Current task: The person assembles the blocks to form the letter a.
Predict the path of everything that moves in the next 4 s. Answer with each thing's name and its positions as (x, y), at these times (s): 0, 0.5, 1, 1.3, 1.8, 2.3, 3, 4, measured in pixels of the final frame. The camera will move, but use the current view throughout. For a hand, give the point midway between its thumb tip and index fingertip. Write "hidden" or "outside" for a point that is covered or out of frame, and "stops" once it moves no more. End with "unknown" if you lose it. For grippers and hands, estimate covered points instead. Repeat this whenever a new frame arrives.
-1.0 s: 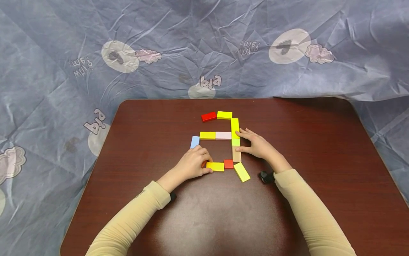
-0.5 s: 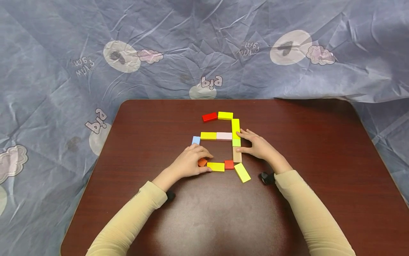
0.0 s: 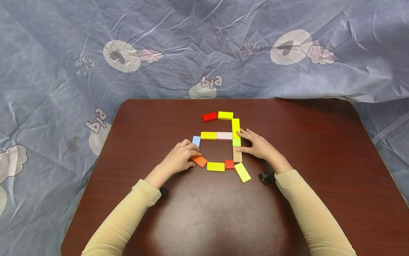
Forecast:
left hand: (203, 160) (205, 160) (199, 139) (200, 140) (201, 142) (201, 141) (207, 117) (208, 117)

